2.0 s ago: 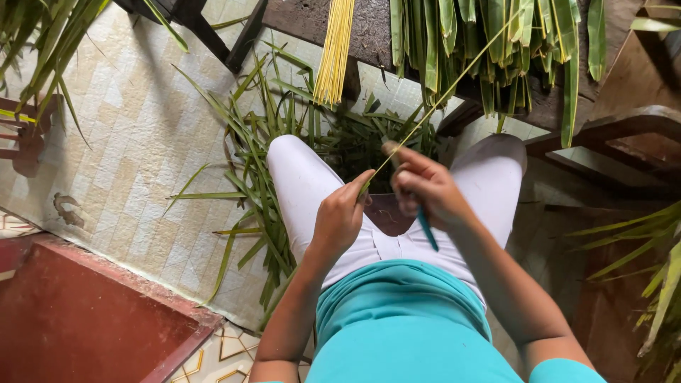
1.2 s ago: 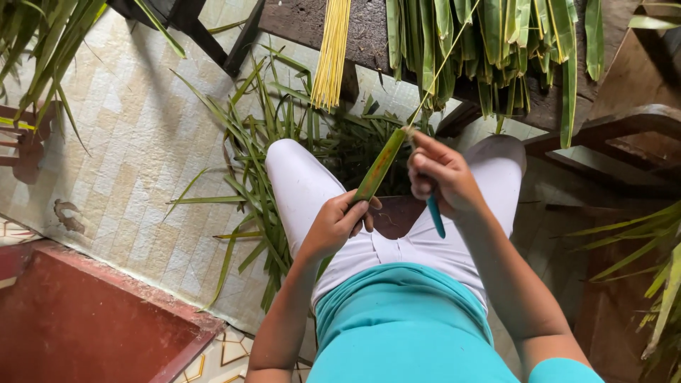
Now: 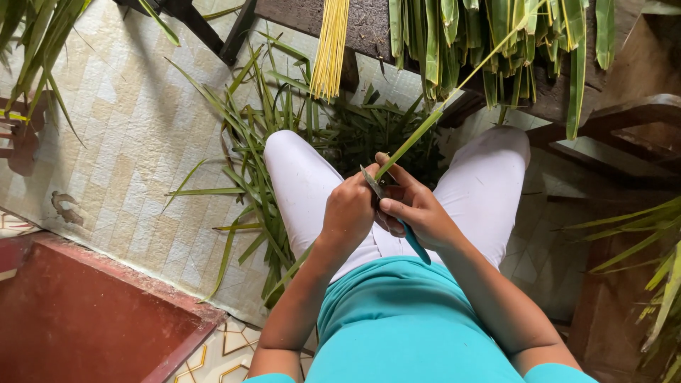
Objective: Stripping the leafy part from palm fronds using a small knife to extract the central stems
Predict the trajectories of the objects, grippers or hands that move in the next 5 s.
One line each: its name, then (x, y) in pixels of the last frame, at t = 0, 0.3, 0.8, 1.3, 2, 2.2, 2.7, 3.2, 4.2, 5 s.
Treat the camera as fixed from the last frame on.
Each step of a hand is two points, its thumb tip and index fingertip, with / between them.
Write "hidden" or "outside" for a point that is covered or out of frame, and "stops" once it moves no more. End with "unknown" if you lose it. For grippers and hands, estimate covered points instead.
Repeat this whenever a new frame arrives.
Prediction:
small knife with teal handle: (395, 215) (395, 214) (395, 192) (390, 196) (396, 178) (400, 177) (420, 140) (395, 165) (422, 166) (411, 183)
green palm leaflet with yellow midrib: (389, 163) (390, 162) (389, 157) (391, 161) (401, 165) (406, 162) (390, 151) (368, 137) (380, 143) (379, 144)
left hand: (373, 188)/(381, 166) (373, 191)/(381, 167) (377, 178)/(383, 168) (372, 196)/(386, 178) (376, 184)/(386, 174) (382, 181)/(388, 160) (366, 191)/(375, 164) (350, 173)/(356, 149) (354, 190)/(360, 159) (357, 183)/(368, 167)
right hand: (379, 202)/(374, 158) (380, 201)/(377, 158) (377, 197)/(385, 158) (386, 202)/(393, 158) (392, 190)/(391, 163) (397, 180)/(391, 168) (411, 142)/(411, 116) (390, 161)/(387, 127) (413, 136)/(403, 106) (401, 165)/(391, 137)

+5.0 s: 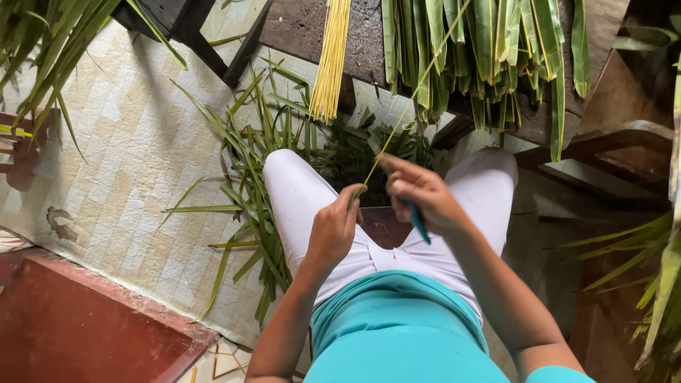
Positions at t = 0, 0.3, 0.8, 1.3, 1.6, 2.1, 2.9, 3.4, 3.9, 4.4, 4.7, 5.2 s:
small knife with teal handle: (406, 202) (400, 202) (402, 200) (436, 180) (395, 219) (399, 216) (441, 185) (444, 187) (408, 211) (413, 206) (408, 216) (405, 219)
green palm leaflet with yellow midrib: (377, 164) (381, 168) (380, 167) (385, 171) (387, 173) (387, 170) (388, 170) (391, 171) (391, 165) (391, 164) (393, 164) (392, 174)
left hand: (355, 201)/(366, 186) (362, 199)/(374, 198) (356, 204)/(366, 199) (350, 205)/(360, 187) (351, 208)/(363, 185) (348, 209)/(362, 185) (351, 213)/(365, 203) (353, 210)/(364, 196) (358, 197)/(363, 175) (359, 191)/(365, 176) (364, 191)/(369, 177) (363, 201)/(370, 188)
right hand: (397, 185)/(387, 158) (395, 192)/(381, 168) (397, 190)/(384, 166) (430, 155)/(418, 129) (391, 210)/(377, 184) (395, 204)/(382, 175) (433, 161)/(420, 132) (436, 159)/(422, 131) (402, 197)/(387, 169) (408, 190)/(395, 160) (400, 201)/(385, 171) (398, 204)/(386, 176)

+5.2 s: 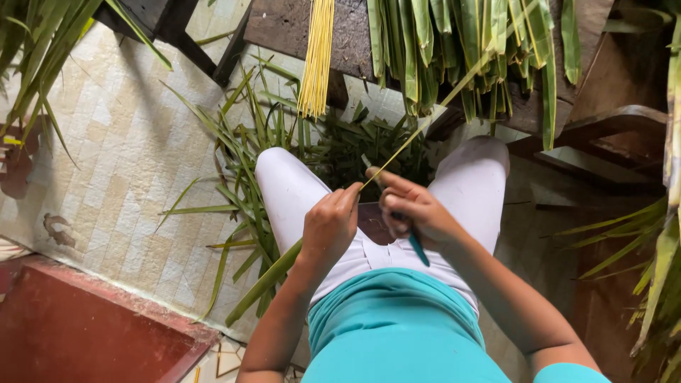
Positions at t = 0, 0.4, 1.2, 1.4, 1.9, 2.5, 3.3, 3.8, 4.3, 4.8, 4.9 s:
small knife with teal handle: (398, 214) (397, 216) (402, 214) (432, 195) (399, 212) (439, 179) (429, 188) (399, 213) (398, 212) (388, 221) (384, 223)
left hand: (355, 197)/(362, 184) (348, 206)/(357, 182) (353, 205)/(368, 181) (348, 213)/(366, 194) (347, 206)/(363, 186) (331, 209)/(343, 179) (338, 214)/(351, 187) (353, 203)/(365, 194) (361, 203)/(372, 200) stops
right hand: (390, 199)/(377, 171) (389, 201)/(374, 173) (394, 200)/(379, 173) (420, 169)/(406, 142) (392, 198)/(378, 172) (431, 151)/(421, 123) (419, 162)/(408, 135) (391, 199)/(379, 172) (392, 200)/(377, 171) (380, 215)/(373, 174) (377, 217)/(372, 172)

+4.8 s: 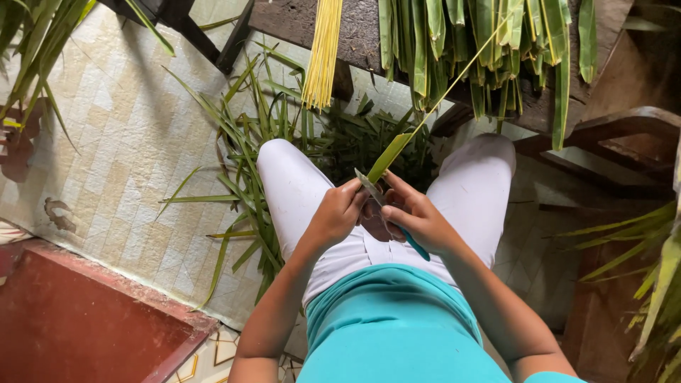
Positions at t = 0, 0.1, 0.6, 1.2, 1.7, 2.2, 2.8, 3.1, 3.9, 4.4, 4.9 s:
small knife with teal handle: (392, 216) (388, 218) (391, 213) (394, 182) (438, 150) (390, 198) (427, 183) (404, 197) (425, 193) (401, 209) (399, 209)
green palm leaflet with yellow midrib: (383, 162) (387, 161) (394, 167) (397, 163) (383, 151) (385, 152) (382, 157) (385, 158) (387, 169) (390, 162) (392, 158)
left hand: (367, 191)/(372, 202) (367, 193)/(375, 199) (366, 201)/(370, 196) (371, 180)/(375, 175) (349, 194)/(353, 172) (358, 179)/(362, 160) (348, 187)/(355, 164) (355, 190)/(361, 168) (365, 197)/(373, 201) (356, 197)/(366, 180) (363, 194)/(372, 178)
right hand: (384, 210)/(378, 168) (381, 212)/(378, 166) (384, 204)/(383, 165) (379, 188)/(379, 181) (433, 140)/(434, 113) (383, 186)/(375, 160) (421, 157)/(413, 132) (398, 181)/(386, 158) (416, 173)/(402, 147) (394, 194)/(382, 170) (391, 197)/(383, 169)

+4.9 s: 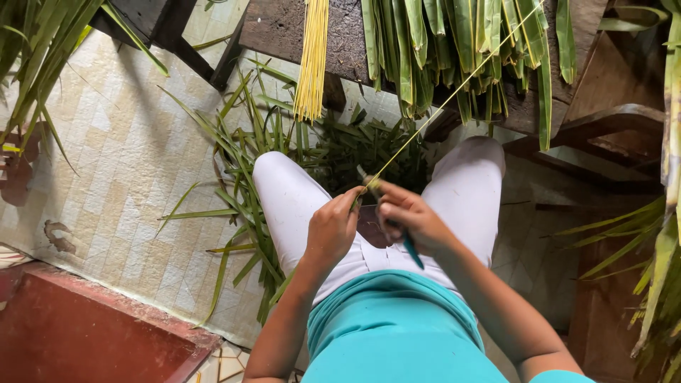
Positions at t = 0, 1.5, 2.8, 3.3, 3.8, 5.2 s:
small knife with teal handle: (392, 218) (433, 191) (393, 213) (411, 203) (417, 197) (387, 217)
green palm leaflet with yellow midrib: (383, 168) (380, 174) (386, 166) (395, 160) (395, 161) (410, 155)
left hand: (355, 204)/(364, 189) (341, 211)/(349, 195) (362, 204)/(370, 182) (355, 208)/(364, 177) (360, 205)/(370, 179) (366, 203)/(371, 195)
right hand: (384, 207)/(374, 179) (426, 170)/(415, 141) (386, 203)/(379, 173) (403, 187)/(392, 159) (411, 182)/(401, 153) (381, 207)/(380, 171)

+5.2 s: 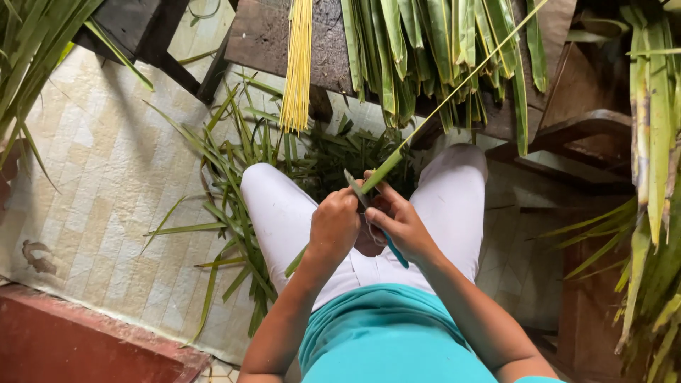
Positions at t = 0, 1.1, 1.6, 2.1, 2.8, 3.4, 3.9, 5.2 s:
small knife with teal handle: (376, 219) (372, 196) (399, 192) (378, 211) (377, 209) (379, 214) (408, 197) (383, 215)
green palm leaflet with yellow midrib: (396, 157) (371, 138) (376, 146) (374, 151) (377, 146) (384, 148) stops
left hand: (355, 206)/(359, 198) (343, 192)/(341, 161) (336, 187)/(343, 165) (344, 193)/(348, 181) (341, 195)/(347, 182) (344, 196)/(349, 178) (347, 199)/(358, 194) (343, 198)/(351, 175)
right hand: (370, 209)/(367, 174) (364, 188)/(362, 156) (389, 171)/(375, 147) (369, 197)/(358, 172) (368, 197)/(358, 171) (370, 201)/(361, 170) (396, 174)/(387, 148) (374, 199)/(363, 172)

